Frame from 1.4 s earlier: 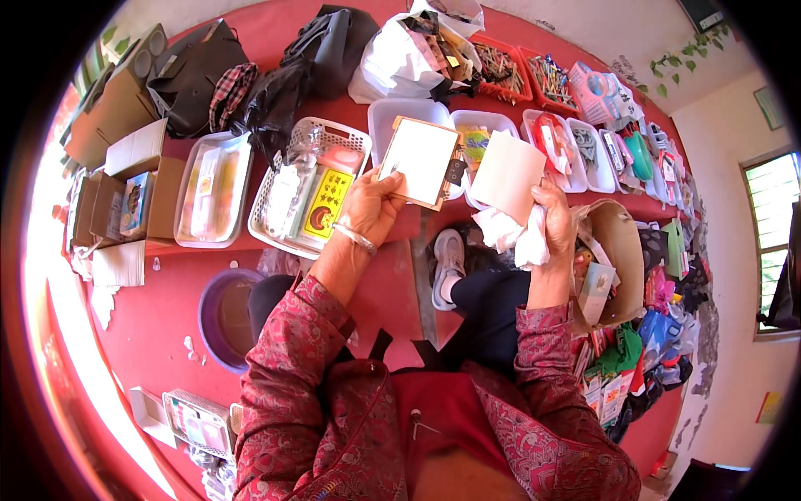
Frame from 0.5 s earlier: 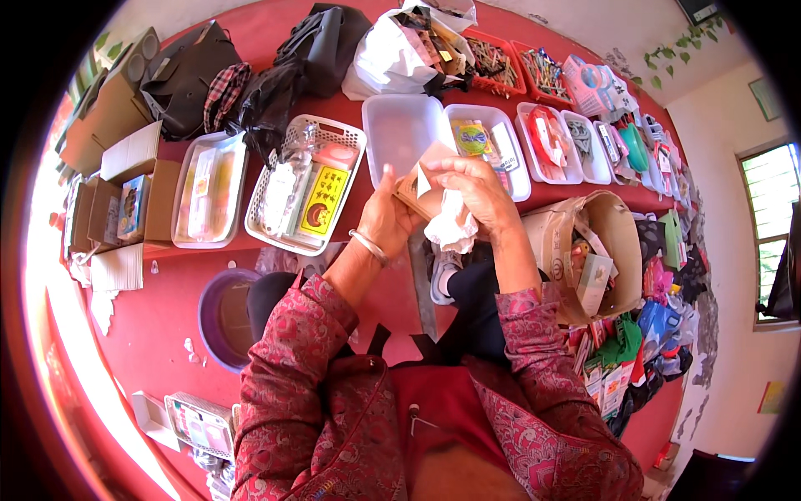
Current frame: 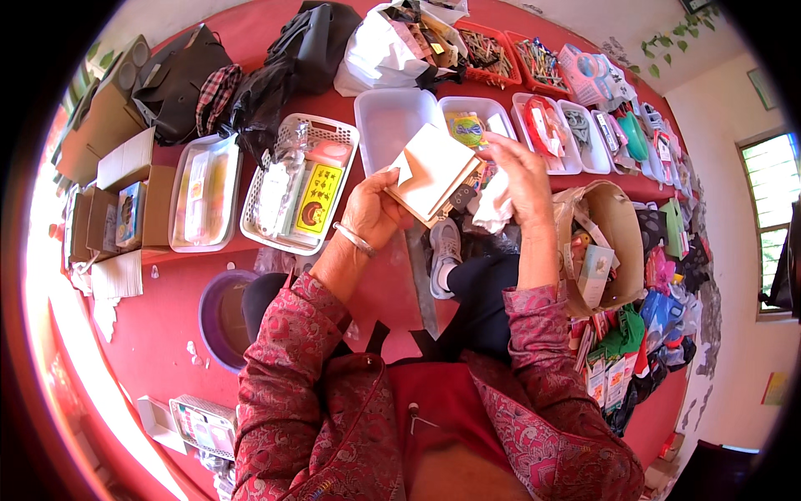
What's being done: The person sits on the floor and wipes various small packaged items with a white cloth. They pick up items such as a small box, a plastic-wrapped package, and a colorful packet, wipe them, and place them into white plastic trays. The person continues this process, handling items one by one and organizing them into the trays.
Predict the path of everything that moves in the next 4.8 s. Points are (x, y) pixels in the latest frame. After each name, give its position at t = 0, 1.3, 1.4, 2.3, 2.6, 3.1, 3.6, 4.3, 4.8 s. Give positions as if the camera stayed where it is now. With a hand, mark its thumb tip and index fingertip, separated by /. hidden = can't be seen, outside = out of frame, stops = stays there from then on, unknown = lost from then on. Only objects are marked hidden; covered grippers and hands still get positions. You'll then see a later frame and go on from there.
brown cardboard-backed notepad: (433, 177) (411, 158) (403, 153) (413, 175) (412, 180) (420, 186) (407, 185) (411, 180) (411, 179)
loose pale pink paper sheet: (432, 168) (411, 154) (403, 148) (419, 169) (419, 173) (528, 126) (422, 178) stops
crumpled white cloth: (493, 204) (438, 217) (442, 222) (483, 233) (485, 242) (509, 200) (473, 191) (465, 191) (466, 192)
left hand: (394, 169)/(413, 164) (416, 182)/(417, 164) (406, 177)/(407, 160) (408, 197)/(411, 166) (409, 200)/(413, 168) (409, 198)/(415, 183) (410, 198)/(418, 174) (411, 197)/(420, 167) (411, 196)/(418, 166)
right hand: (494, 148)/(485, 139) (449, 167)/(449, 168) (450, 168)/(448, 174) (455, 215)/(454, 176) (456, 211)/(455, 178) (535, 165)/(533, 165) (447, 210)/(442, 187) (446, 219)/(441, 202) (445, 219)/(439, 200)

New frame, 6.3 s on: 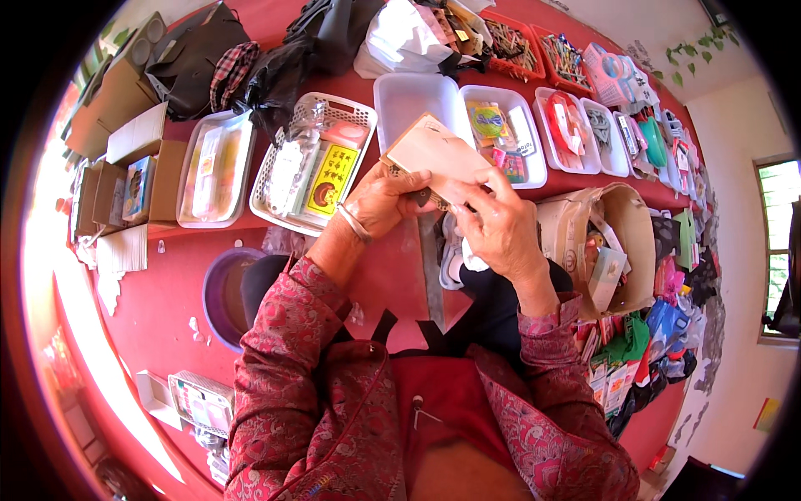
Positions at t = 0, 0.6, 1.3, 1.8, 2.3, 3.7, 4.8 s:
brown cardboard-backed notepad: (433, 160) (443, 174) (442, 171) (454, 160) (438, 179) (462, 136) (445, 149)
loose pale pink paper sheet: (437, 157) (445, 169) (443, 169) (441, 171) (435, 196) hidden hidden
crumpled white cloth: (474, 253) (483, 228) (478, 238) (479, 230) (475, 240) (477, 210) (465, 237)
left hand: (426, 173)/(434, 152) (433, 181)/(443, 161) (421, 186)/(426, 169) (435, 187)/(434, 158) (433, 172)/(421, 157) (390, 155)/(392, 135) (410, 142)/(422, 131)
right hand: (461, 211)/(459, 188) (486, 172)/(474, 171) (470, 189)/(475, 171) (483, 183)/(489, 184) (464, 194)/(467, 193) (491, 149)/(473, 141) (454, 199)/(456, 175)

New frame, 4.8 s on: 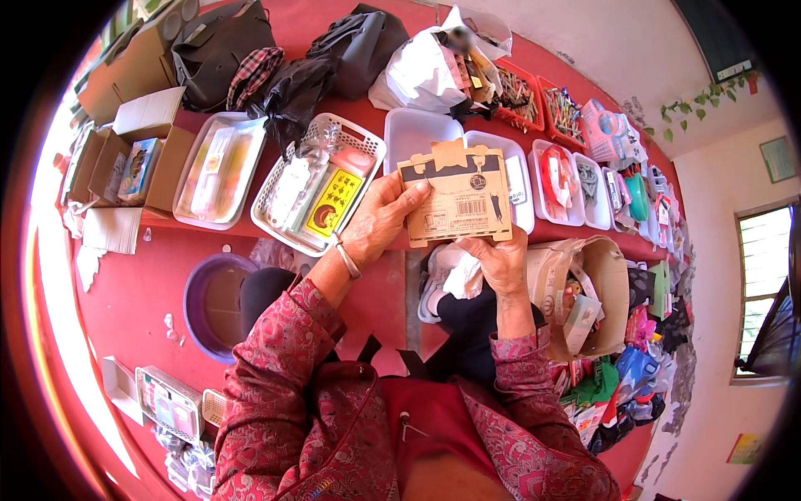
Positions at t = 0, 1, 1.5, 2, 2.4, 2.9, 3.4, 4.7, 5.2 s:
left hand: (428, 184)/(437, 174) (419, 183)/(435, 171) (417, 182)/(433, 175) (420, 184)/(433, 178) (421, 187)/(434, 181) (425, 187)/(437, 181) (424, 186)/(439, 178) (427, 188)/(441, 184) (402, 162)/(443, 180)
right hand: (457, 240)/(461, 219) (457, 241)/(461, 220) (453, 249)/(461, 222) (453, 249)/(461, 223) (454, 251)/(462, 226) (453, 252)/(461, 227) (452, 253)/(460, 227) (464, 245)/(512, 172) (465, 223)/(473, 190)

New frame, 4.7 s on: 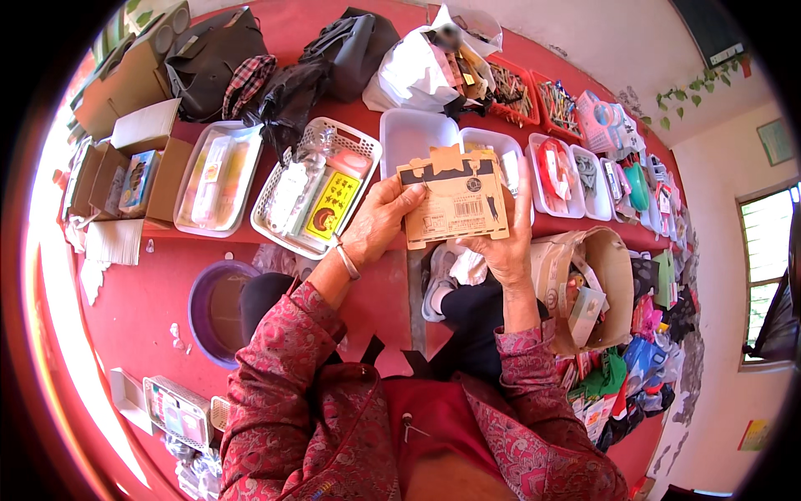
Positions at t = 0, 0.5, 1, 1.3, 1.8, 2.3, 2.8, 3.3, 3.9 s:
brown cardboard-backed notepad: (453, 197) (445, 190) (438, 190) (438, 186) (441, 183) (442, 183) (429, 195) (445, 197) (453, 196)
left hand: (422, 184)/(436, 180) (396, 160)/(437, 176) (440, 196)/(440, 198) (443, 196)/(438, 199) (434, 201)/(436, 193) (433, 204)/(437, 195) (423, 203)/(425, 198) (424, 210)/(428, 206) (426, 218)/(431, 207)
right hand: (460, 239)/(506, 165) (461, 217)/(468, 185) (461, 202)/(459, 198) (465, 197)/(461, 204) (474, 190)/(465, 206) (481, 188)/(461, 212) (445, 212)/(447, 214) (469, 205)/(462, 229) (483, 201)/(484, 230)

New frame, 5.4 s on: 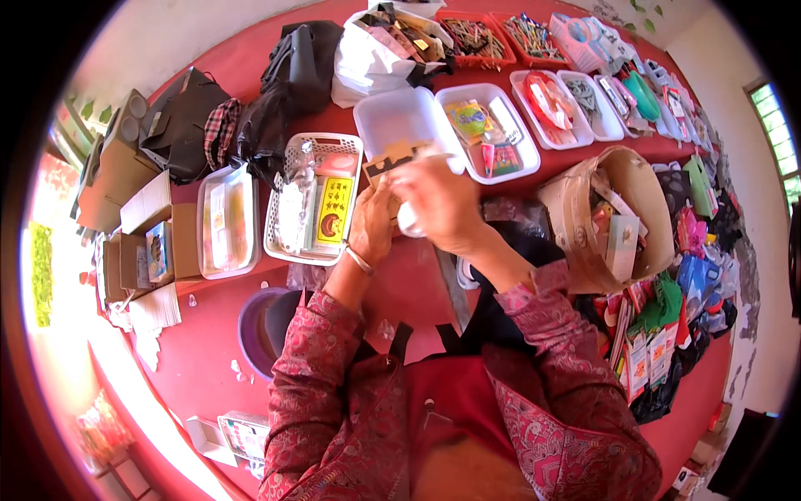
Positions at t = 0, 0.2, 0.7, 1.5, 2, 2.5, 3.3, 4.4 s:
brown cardboard-backed notepad: (396, 169) (408, 179) (433, 181) (412, 180) (376, 160) (381, 175) (396, 182) (322, 210)
crumpled white cloth: (413, 215) (451, 152) (470, 217) (423, 192) (442, 222) (448, 184) (412, 171) (477, 198)
left hand: (388, 180)/(401, 182) (385, 178)/(403, 178) (410, 181)/(421, 178) (423, 213)/(429, 185) (370, 194)/(371, 166) (381, 187)/(385, 170) (400, 194)/(405, 180) (310, 214)/(311, 211)
right hand: (418, 173)/(419, 163) (453, 144)/(464, 119) (449, 164)/(435, 154) (433, 151)/(431, 142) (424, 167)/(425, 181) (445, 142)/(451, 148) (428, 162)/(435, 141) (464, 152)/(471, 156)

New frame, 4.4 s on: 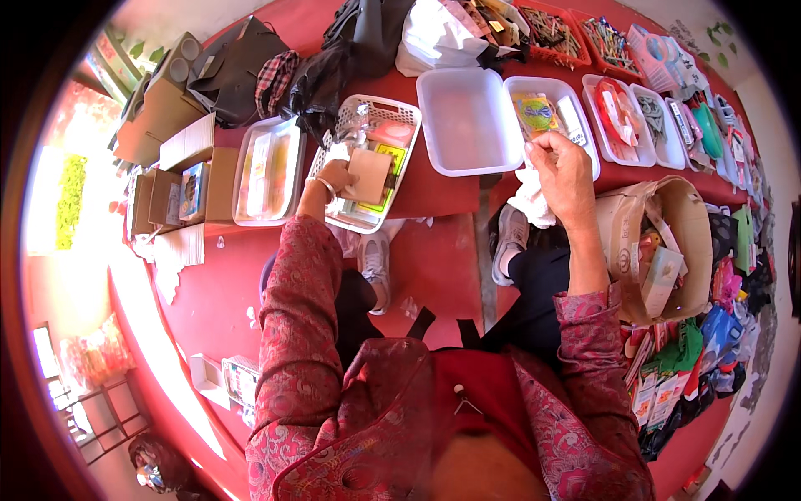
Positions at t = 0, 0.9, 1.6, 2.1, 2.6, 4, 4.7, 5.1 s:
brown cardboard-backed notepad: (367, 177) (375, 177) (366, 173) (373, 179) (386, 108) (384, 129) stops
crumpled white cloth: (532, 199) (523, 207) (519, 206) (520, 210) (518, 211) hidden (535, 170) (560, 160)
left hand: (354, 179)/(355, 176) (359, 193)/(347, 151) (352, 171)/(342, 163) (359, 183)/(345, 179) (361, 112)/(363, 105) (451, 155)/(459, 159) (450, 153)/(455, 146) (460, 185)/(471, 184)
right hand: (528, 148)/(534, 154) (521, 155)/(528, 159) (517, 158)/(523, 159) (517, 159)/(524, 162) (515, 163)/(522, 163) (483, 153)/(494, 155) (542, 141)/(548, 144) (570, 142)/(571, 146)

